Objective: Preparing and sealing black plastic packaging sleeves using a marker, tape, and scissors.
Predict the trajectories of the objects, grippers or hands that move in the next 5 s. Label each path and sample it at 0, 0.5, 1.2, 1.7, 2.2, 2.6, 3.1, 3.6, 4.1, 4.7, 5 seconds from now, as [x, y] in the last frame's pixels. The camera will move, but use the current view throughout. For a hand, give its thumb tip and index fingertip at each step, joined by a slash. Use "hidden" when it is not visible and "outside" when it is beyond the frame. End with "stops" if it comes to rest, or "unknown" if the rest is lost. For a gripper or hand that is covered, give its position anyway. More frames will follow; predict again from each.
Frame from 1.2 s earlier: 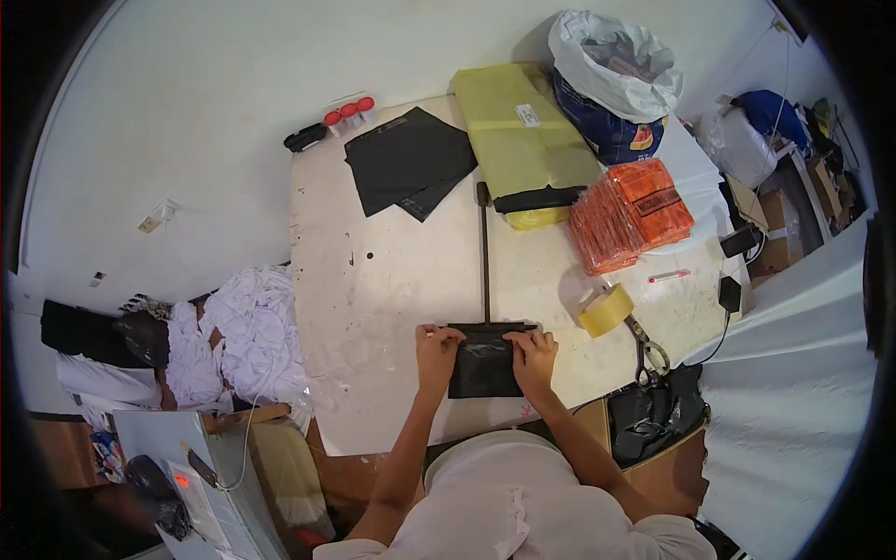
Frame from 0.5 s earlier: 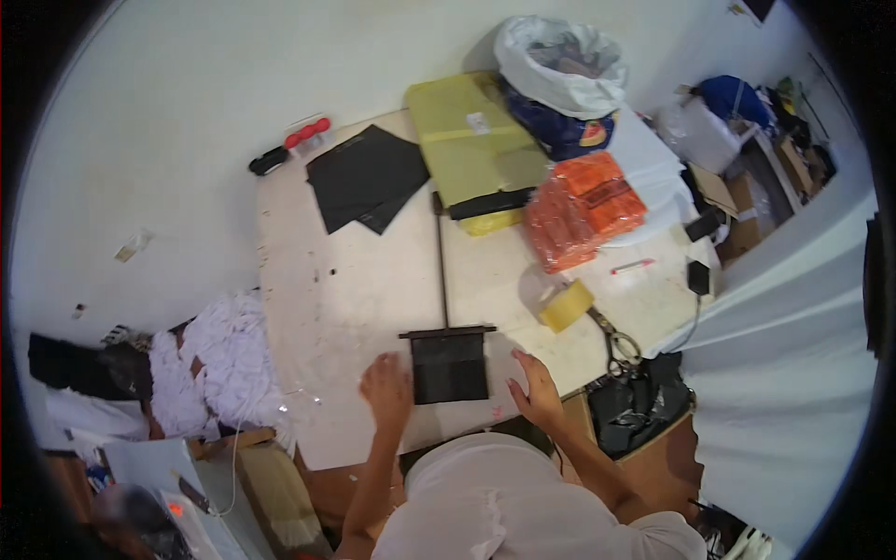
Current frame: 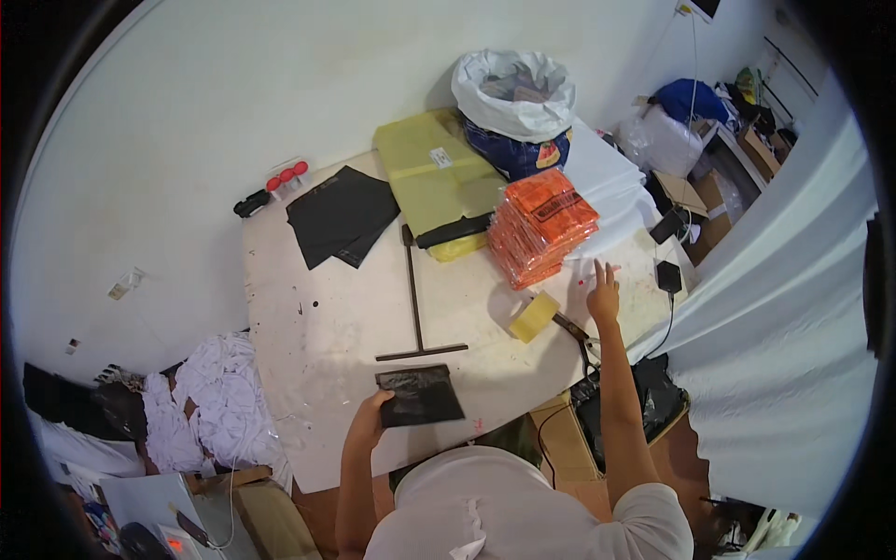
folded black plastic sleeve: [420, 395] [412, 391] [466, 403] stops
white marker with red ends: [599, 273] [603, 291] [613, 326] [615, 452] [785, 385] [503, 370] [485, 384] [494, 383] [501, 375] [509, 373] [511, 374]
red marker cap: [582, 279] [589, 297] [578, 340] [569, 475] hidden hidden hidden hidden hidden hidden hidden
left hand: [392, 388]/[402, 394] [422, 390]/[419, 392] [472, 403]/[459, 379] [568, 475]/[557, 486] [453, 407]/[447, 441] [447, 405]/[430, 405] [440, 398]/[427, 400] stops
right hand: [597, 290]/[599, 260] [604, 295]/[603, 287] [620, 300]/[616, 317] [632, 439]/[621, 449] [799, 391]/[780, 391] [487, 366]/[484, 369] [472, 379]/[479, 378] [476, 385]/[483, 386] [480, 377]/[488, 378] [485, 378]/[493, 376] [493, 367]/[501, 369]

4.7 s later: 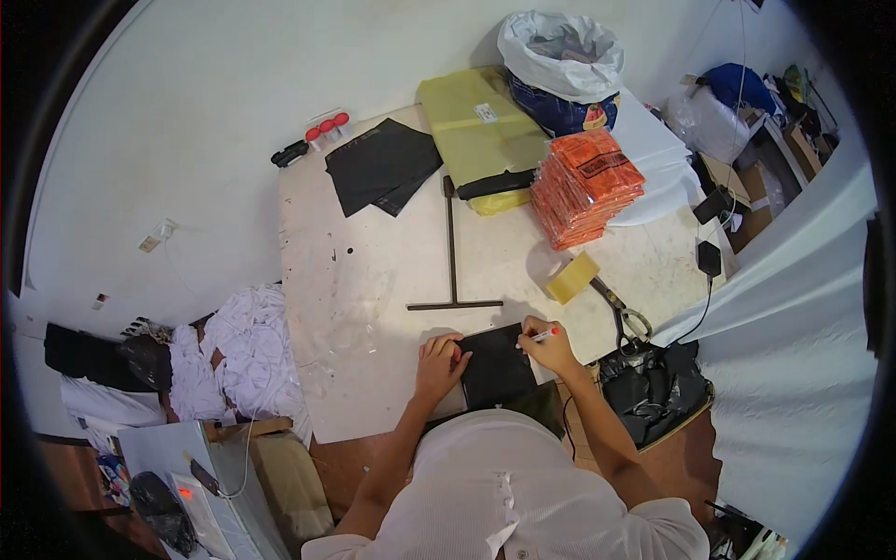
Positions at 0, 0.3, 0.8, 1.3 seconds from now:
red marker cap: hidden hidden [484, 354] [508, 377]
left hand: [469, 354]/[456, 357] [469, 354]/[456, 356] [491, 359]/[484, 352] [511, 379]/[511, 389]
right hand: [518, 338]/[526, 337] [527, 328]/[534, 331] [556, 309]/[546, 330] [523, 342]/[508, 356]

